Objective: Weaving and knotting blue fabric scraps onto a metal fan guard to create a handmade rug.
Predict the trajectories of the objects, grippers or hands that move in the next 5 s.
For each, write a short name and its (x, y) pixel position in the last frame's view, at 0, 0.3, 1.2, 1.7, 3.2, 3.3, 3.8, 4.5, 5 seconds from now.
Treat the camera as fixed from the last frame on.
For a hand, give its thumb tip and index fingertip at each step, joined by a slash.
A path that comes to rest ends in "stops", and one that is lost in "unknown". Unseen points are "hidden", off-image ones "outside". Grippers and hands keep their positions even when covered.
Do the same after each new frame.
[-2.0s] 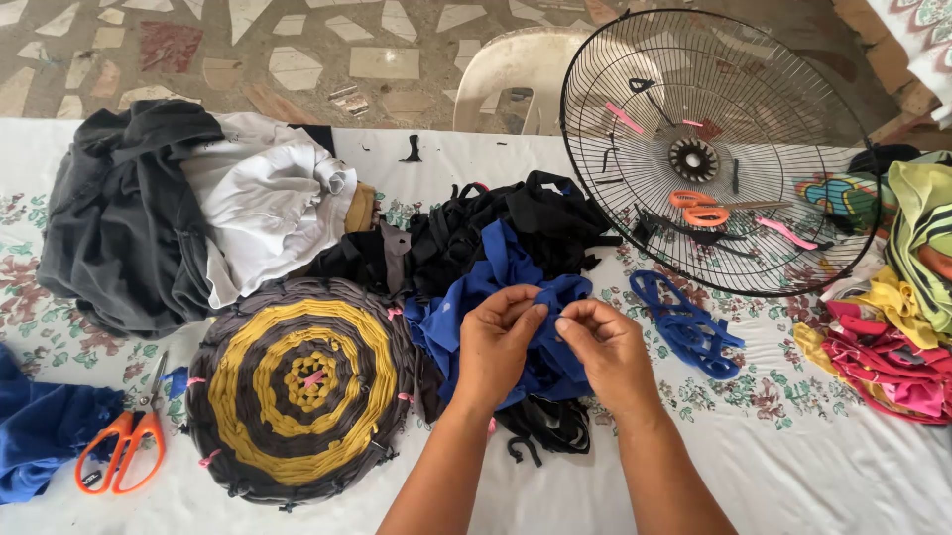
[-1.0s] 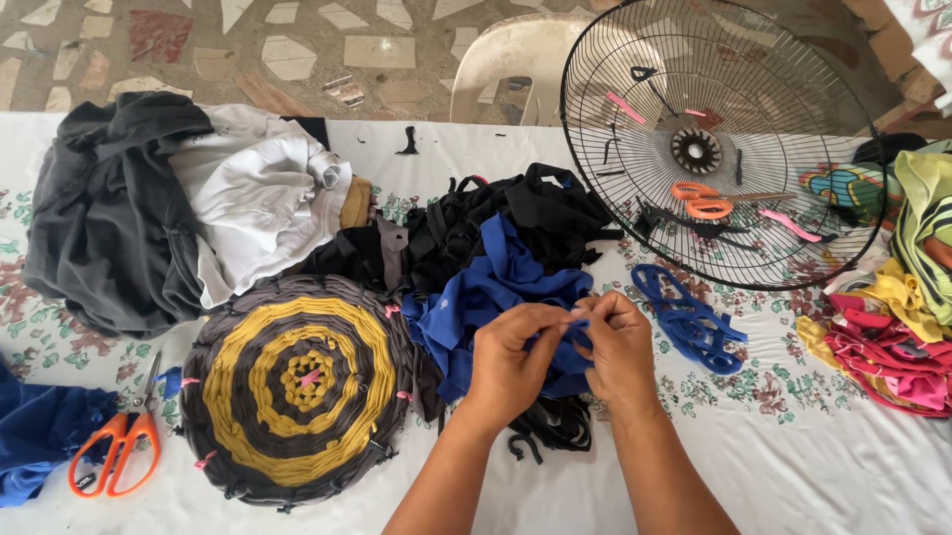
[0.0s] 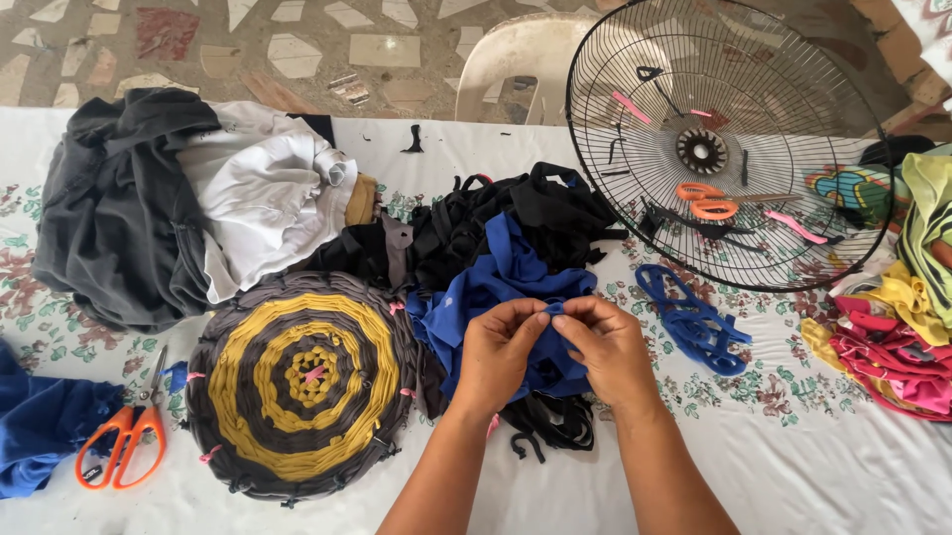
blue fabric strips: (547, 327) (550, 330) (545, 323) (558, 329) (548, 328) (550, 325) (568, 331) (543, 315) (550, 322)
left hand: (544, 316)/(551, 312) (544, 316)/(548, 310) (544, 314)/(549, 309) (549, 318)/(548, 307) (542, 309)/(542, 300) (545, 310)/(546, 303) (561, 324)/(562, 315) (534, 291)/(540, 294) (544, 294)/(552, 297)

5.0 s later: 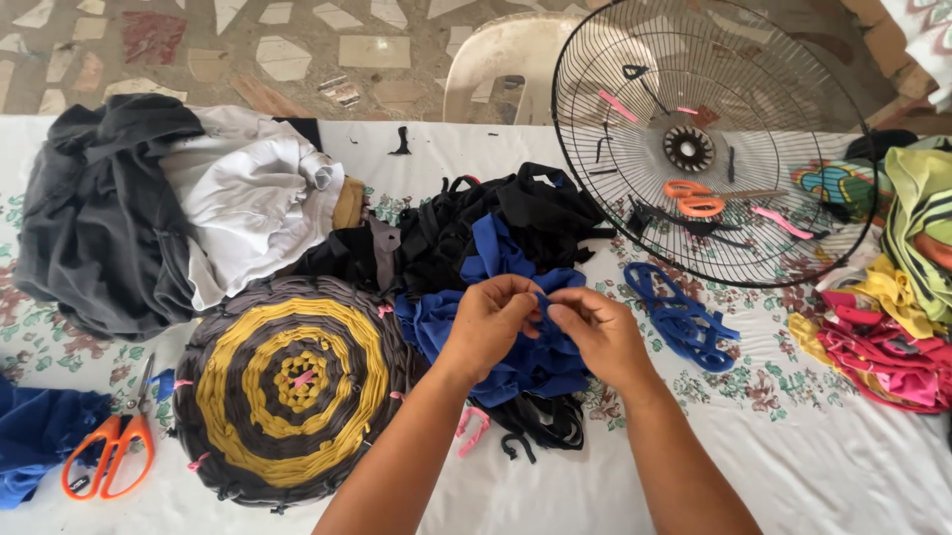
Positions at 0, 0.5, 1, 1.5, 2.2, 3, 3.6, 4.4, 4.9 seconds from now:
blue fabric strips: (541, 321) (545, 319) (542, 335) (522, 314) (522, 302) (511, 303) (523, 299) (557, 312) (547, 303)
left hand: (535, 294)/(543, 296) (534, 301)/(541, 299) (543, 312)/(542, 310) (484, 265)/(497, 270) (391, 251)/(400, 255) (472, 251)/(460, 256) (460, 261)/(454, 255) (526, 252)/(519, 254) (511, 264)/(505, 263)
right hand: (553, 313)/(549, 302) (553, 309)/(554, 308) (551, 312)/(550, 309) (544, 326)/(551, 322) (641, 308)/(630, 319) (546, 301)/(560, 327) (654, 276)/(667, 310) (610, 305)/(588, 303) (602, 300)/(584, 296)

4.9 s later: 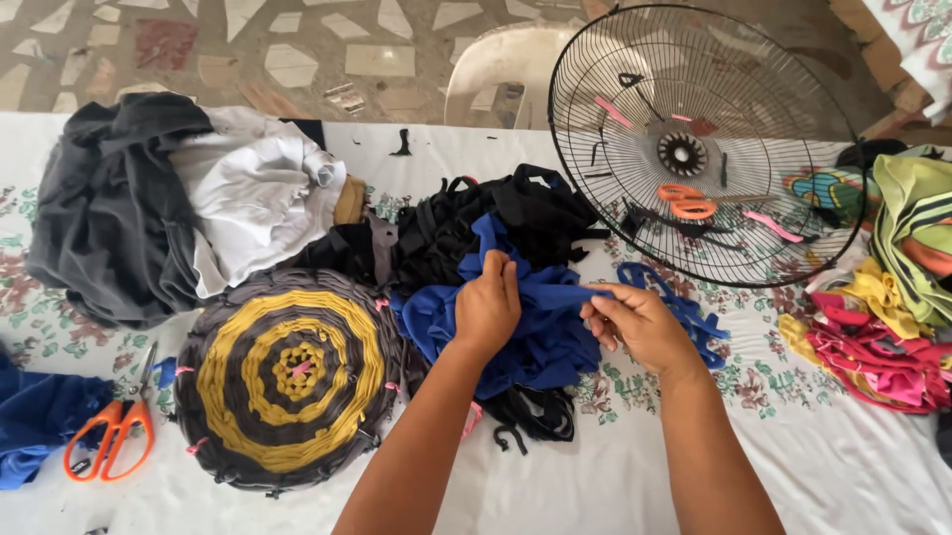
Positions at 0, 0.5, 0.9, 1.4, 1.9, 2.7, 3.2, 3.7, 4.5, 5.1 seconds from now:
blue fabric strips: (544, 302) (552, 305) (551, 306) (537, 301) (529, 298) (542, 318) (542, 319) (547, 328) (545, 328) (516, 306)
left hand: (510, 263)/(503, 262) (533, 292)/(521, 293) (528, 286)/(520, 289) (527, 271)/(527, 276) (514, 275)/(524, 276) (537, 297)/(537, 290) (535, 298)/(535, 290) (541, 296)/(547, 289) (543, 308)/(547, 299) (414, 243)/(416, 240)
right hand: (598, 299)/(581, 295) (648, 270)/(638, 266) (636, 256)/(639, 250) (553, 288)/(550, 277) (542, 302)/(544, 289) (548, 297)/(558, 291) (548, 301)/(550, 280) (557, 301)/(555, 290) (560, 319)/(561, 313) (627, 318)/(624, 311)

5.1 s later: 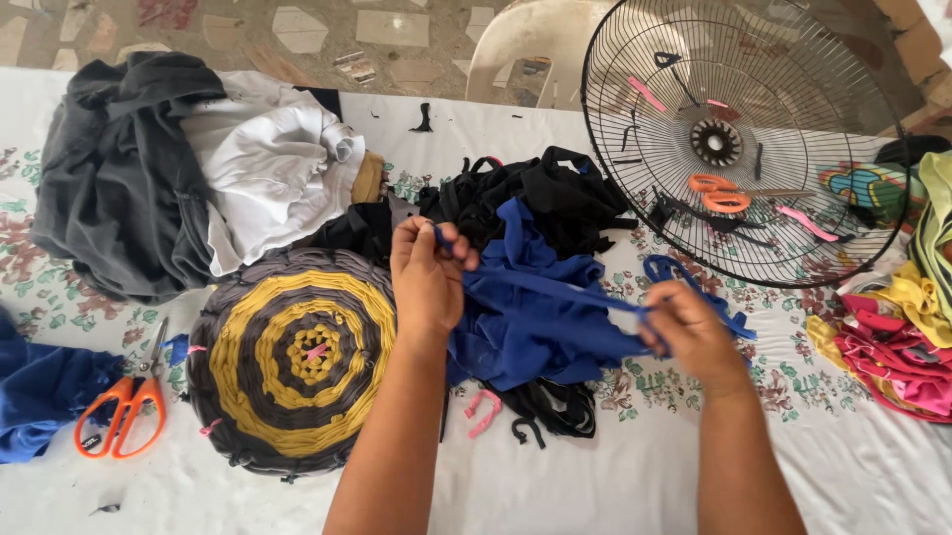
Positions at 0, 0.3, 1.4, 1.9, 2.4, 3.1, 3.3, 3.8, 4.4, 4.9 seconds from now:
blue fabric strips: (533, 297) (590, 308) (554, 303) (576, 317) (571, 313) (574, 309) (578, 311) (574, 311) (570, 316) (568, 318)
left hand: (430, 228)/(433, 225) (580, 316)/(573, 252) (522, 271)/(527, 273) (568, 305)/(576, 286) (565, 294)/(561, 282) (555, 287)/(559, 298) (563, 293)/(564, 303) (562, 290)/(568, 296) (569, 295)/(571, 306) (562, 299)/(562, 309)
right hand: (645, 314)/(642, 307) (618, 310)/(615, 305) (603, 311)/(602, 306) (594, 304)/(589, 300) (575, 299)/(583, 292) (591, 293)/(598, 283) (601, 292)/(608, 284) (598, 310)/(600, 299) (583, 302)/(598, 298) (577, 306)/(580, 299)

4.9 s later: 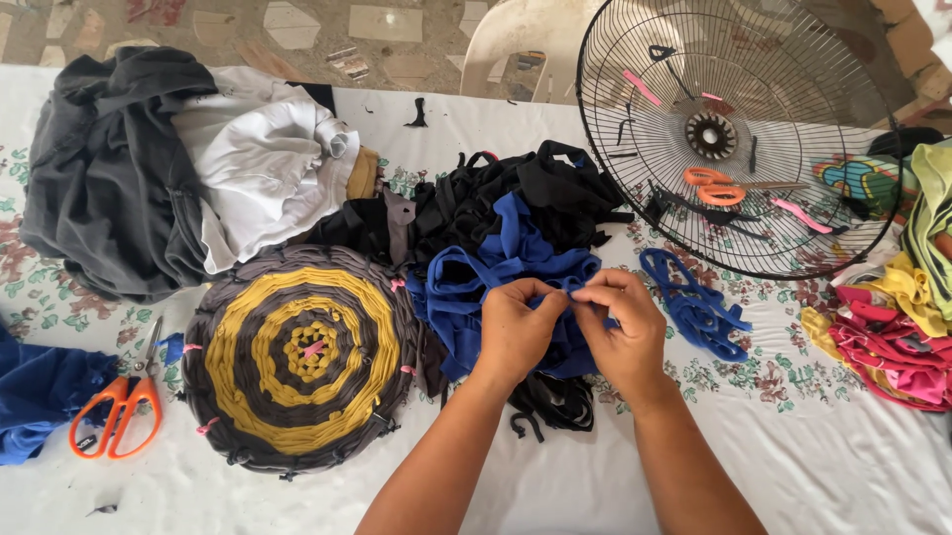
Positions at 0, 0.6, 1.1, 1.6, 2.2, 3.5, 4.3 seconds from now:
left hand: (562, 293)/(562, 303) (578, 320)/(577, 322) (555, 304)/(556, 303) (546, 289)/(549, 299) (558, 308)/(552, 301) (558, 316)/(557, 310) (557, 303)/(552, 295)
right hand: (577, 300)/(580, 292) (606, 295)/(594, 290) (574, 307)/(579, 303) (586, 297)/(588, 298) (582, 311)/(583, 315) (571, 314)/(574, 312) (580, 296)/(574, 301)

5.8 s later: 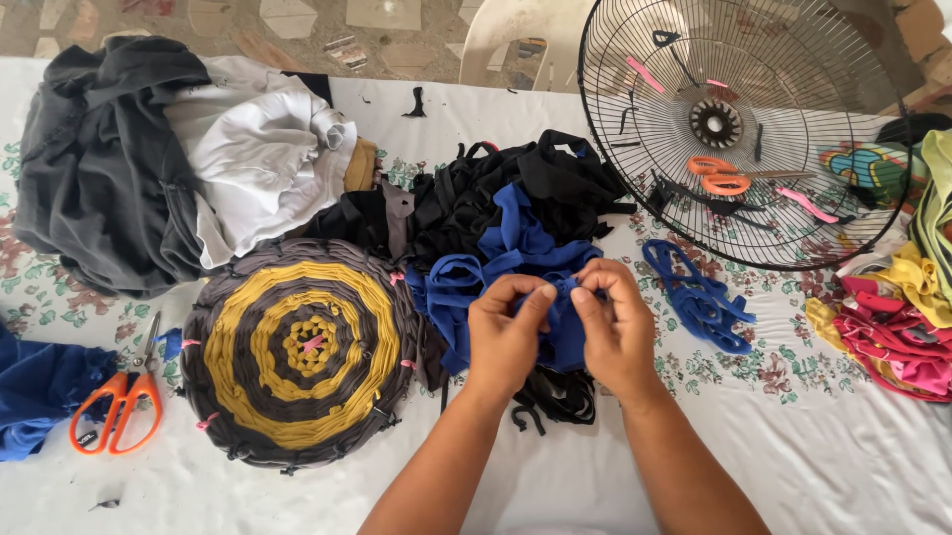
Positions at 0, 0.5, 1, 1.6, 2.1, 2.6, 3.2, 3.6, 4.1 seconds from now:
left hand: (551, 290)/(549, 293) (565, 305)/(571, 307) (544, 308)/(543, 298) (553, 321)/(554, 310) (546, 327)/(543, 329) (530, 320)/(528, 324) (546, 285)/(548, 301) (557, 319)/(531, 346) (564, 332)/(540, 358)
right hand: (579, 293)/(581, 290) (602, 284)/(590, 283) (584, 302)/(573, 297) (586, 296)/(576, 297) (596, 262)/(598, 251) (591, 238)/(597, 225) (564, 240)/(582, 267) (589, 229)/(587, 261) (602, 221)/(596, 252)

